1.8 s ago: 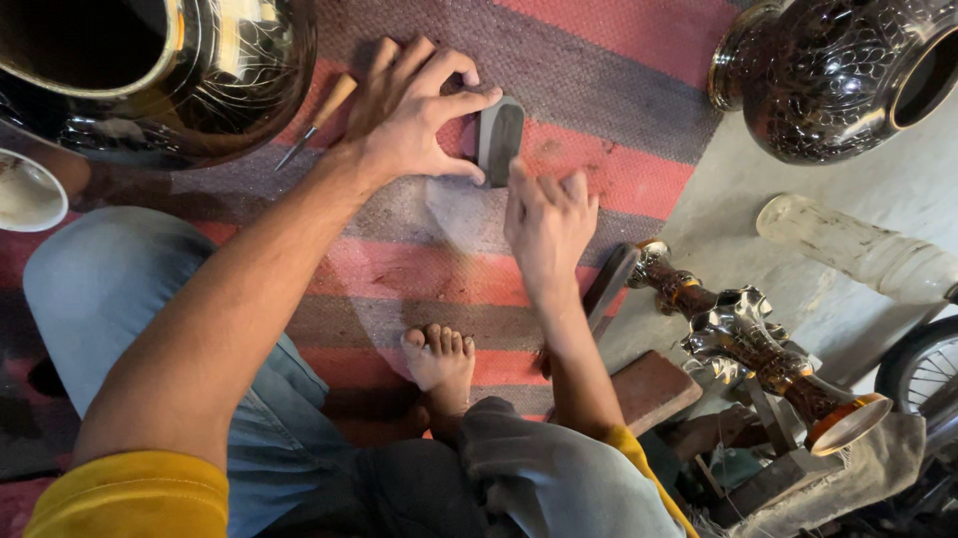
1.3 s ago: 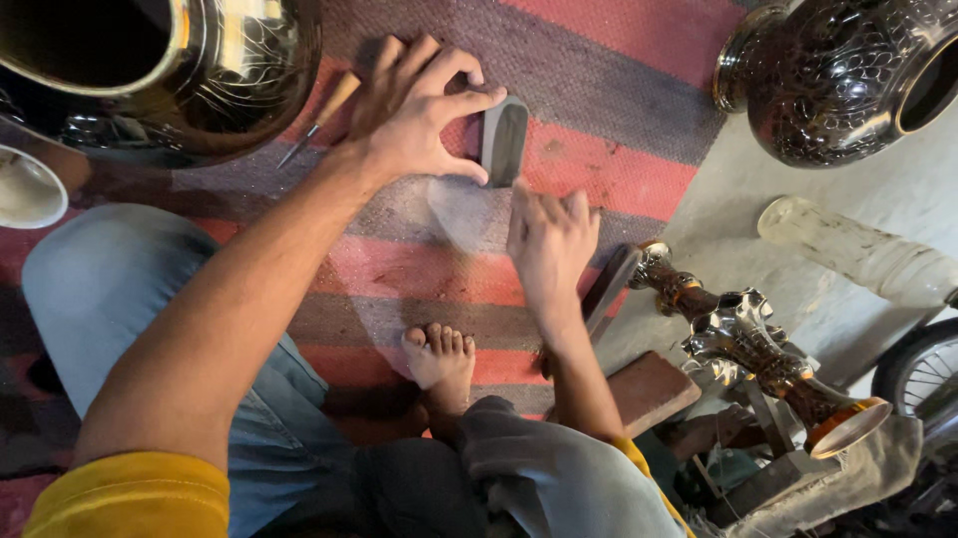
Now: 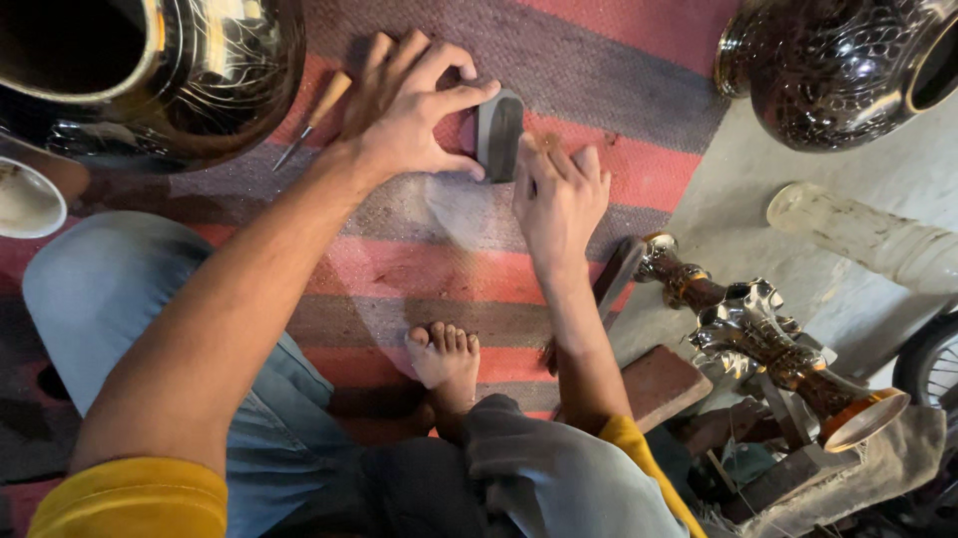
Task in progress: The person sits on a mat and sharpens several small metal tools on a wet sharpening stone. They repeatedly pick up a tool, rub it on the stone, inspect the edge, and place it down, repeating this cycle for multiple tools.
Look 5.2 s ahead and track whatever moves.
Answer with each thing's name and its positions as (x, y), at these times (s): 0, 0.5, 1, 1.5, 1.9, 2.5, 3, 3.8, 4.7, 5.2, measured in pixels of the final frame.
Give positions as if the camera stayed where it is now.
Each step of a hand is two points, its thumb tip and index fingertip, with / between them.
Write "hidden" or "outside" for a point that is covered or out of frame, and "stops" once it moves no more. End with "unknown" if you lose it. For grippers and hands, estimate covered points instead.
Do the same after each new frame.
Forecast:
small chisel with dark handle: hidden hidden hidden hidden (518, 177) (519, 210) (520, 197) (523, 177) (519, 205) (642, 117)
left hand: (473, 181)/(491, 93) (473, 181)/(491, 90) (473, 181)/(492, 94) (474, 182)/(492, 93) (472, 179)/(492, 92) (474, 183)/(491, 93) (473, 181)/(492, 92) (470, 180)/(490, 93) (492, 181)/(495, 86) outside/(615, 481)
right hand: (526, 166)/(527, 145) (525, 169)/(524, 159) (522, 174)/(523, 168) (517, 178)/(519, 164) (522, 167)/(521, 150) (518, 179)/(519, 180) (520, 184)/(523, 193) (523, 163)/(524, 144) (518, 190)/(518, 191) (639, 77)/(644, 47)

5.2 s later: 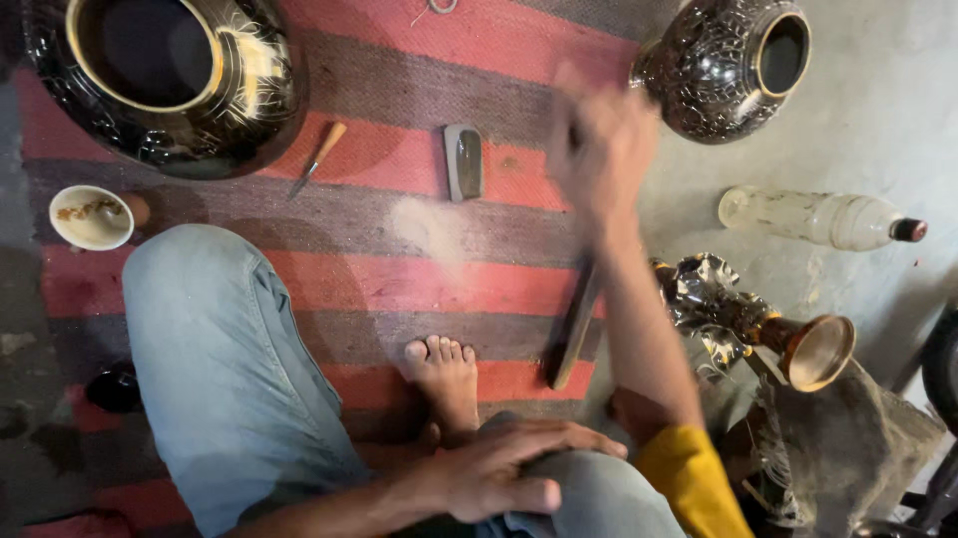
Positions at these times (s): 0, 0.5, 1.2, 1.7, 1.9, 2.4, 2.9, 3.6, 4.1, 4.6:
small chisel with dark handle: (573, 131) (584, 4) (537, 304) (560, 301) (536, 300) (499, 299) (498, 236) stops
left hand: (551, 502)/(607, 446) (519, 428)/(525, 397) (538, 287)/(544, 255) (542, 317)/(547, 290) (541, 308)/(548, 279) (489, 259)/(494, 245) (448, 218)/(455, 127) (452, 223)/(460, 141) stops
right hand: (565, 104)/(561, 80) outside (547, 310)/(545, 283) (541, 303)/(554, 284) (535, 299)/(548, 287) (498, 274)/(501, 269) (490, 230)/(491, 219) (488, 219)/(495, 219) stops

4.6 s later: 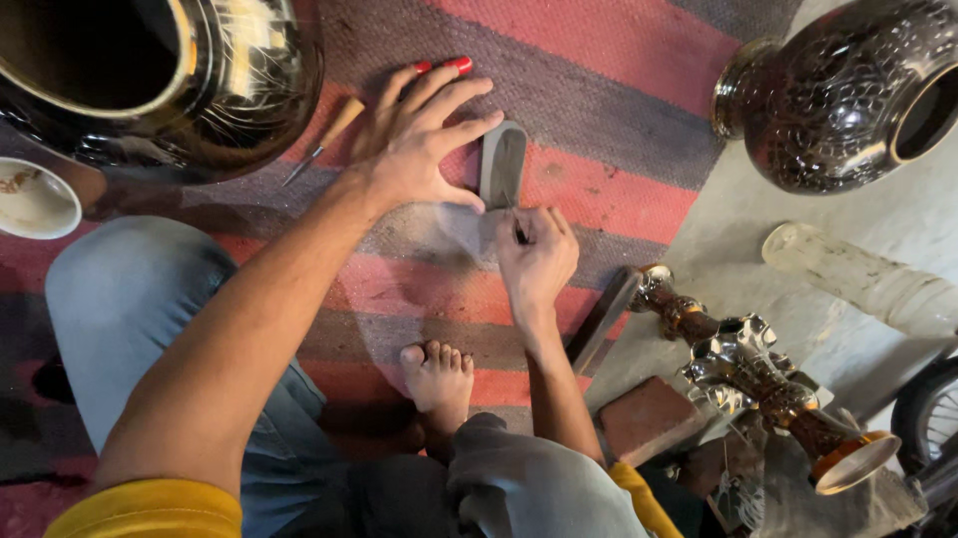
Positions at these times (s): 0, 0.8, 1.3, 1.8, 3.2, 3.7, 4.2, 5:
small chisel with dark handle: (519, 230) (522, 215) (518, 228) (521, 230) (526, 214) (525, 218) (525, 222) (521, 178)
right hand: (509, 213)/(520, 215) (512, 203)/(522, 203) (509, 211)/(519, 214) (512, 214)/(522, 216) (517, 203)/(525, 205) (520, 206)/(526, 202) (517, 207)/(525, 207) (514, 171)/(525, 171)

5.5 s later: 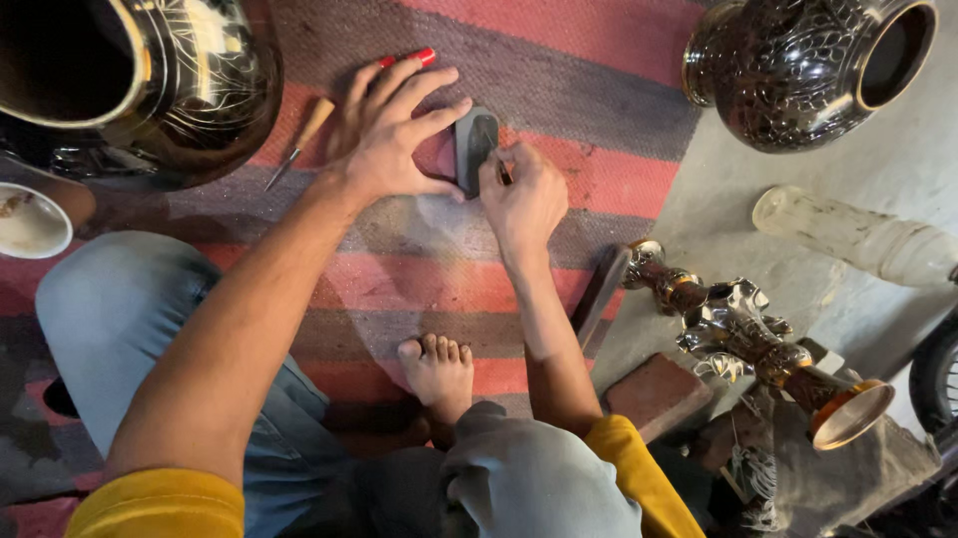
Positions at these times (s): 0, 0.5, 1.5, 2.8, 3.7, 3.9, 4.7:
small chisel with dark handle: (503, 170) (503, 170) (500, 211) (681, 30) (628, 334) (633, 331) (559, 343)
left hand: (453, 201)/(465, 107) (452, 200)/(466, 108) (471, 199)/(477, 120) (512, 384)/(524, 340) (626, 381)/(647, 339) (629, 386)/(650, 344) (567, 314)/(576, 290)
right hand: (494, 164)/(504, 162) (494, 163)/(504, 159) (489, 203)/(502, 205) outside/(693, 28) (616, 369)/(609, 334) (622, 365)/(601, 332) (576, 329)/(570, 305)

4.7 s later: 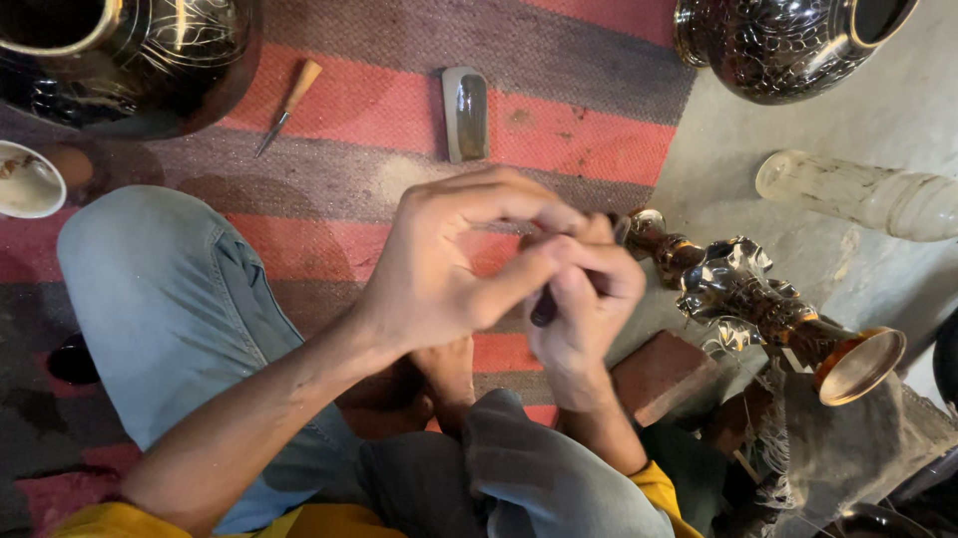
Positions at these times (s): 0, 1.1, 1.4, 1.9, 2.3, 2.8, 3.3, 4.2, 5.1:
small chisel with dark handle: (549, 296) (497, 189) (492, 139) (493, 140) (490, 131) (492, 139) (492, 151) (492, 136) (482, 130)
left hand: (552, 255)/(561, 230) (441, 171)/(451, 79) (447, 172)/(460, 83) (447, 174)/(455, 86) (450, 177)/(458, 85) (449, 172)/(457, 84) (452, 179)/(459, 85) (449, 171)/(459, 82) (447, 170)/(459, 83)
right hand: (566, 279)/(560, 257) (493, 199)/(498, 186) (490, 156)/(498, 152) (494, 150)/(505, 156) (492, 143)/(498, 142) (492, 148)/(501, 151) (496, 158)/(502, 162) (490, 146)/(497, 146) (482, 136)/(495, 138)

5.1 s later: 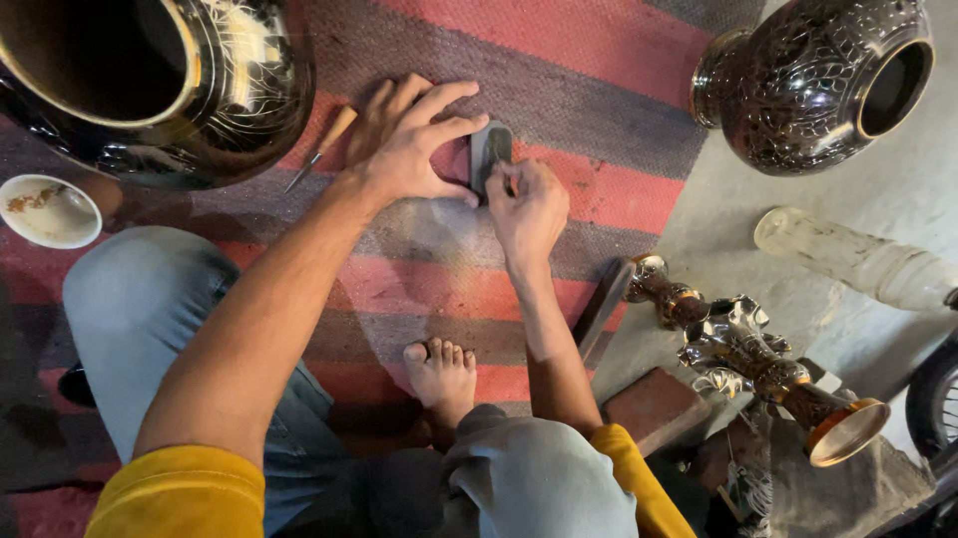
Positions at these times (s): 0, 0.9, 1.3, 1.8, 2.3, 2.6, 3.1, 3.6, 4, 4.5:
small chisel with dark handle: (507, 184) (506, 181) (502, 222) (640, 202) (635, 220) (620, 231) stops
small chisel with light wooden handle: (322, 148) (322, 148) (322, 148) (322, 148) (313, 128) (346, 142) (477, 313) (501, 361) (514, 439) (520, 432)
left hand: (462, 205)/(481, 124) (463, 209)/(478, 124) (470, 204)/(482, 119) outside/(588, 485) (350, 144)/(317, 101) (361, 136)/(342, 122) (465, 334)/(472, 327) (490, 322)/(498, 289) (543, 391)/(546, 360) (535, 378)/(533, 357)
right hand: (499, 173)/(511, 177) (498, 173)/(509, 177) (491, 213)/(502, 206) (625, 186)/(627, 185) (626, 193)/(631, 194) (557, 229)/(552, 228) (480, 264)/(476, 241) (495, 318)/(497, 294) (529, 379)/(517, 353) (529, 373)/(515, 349)

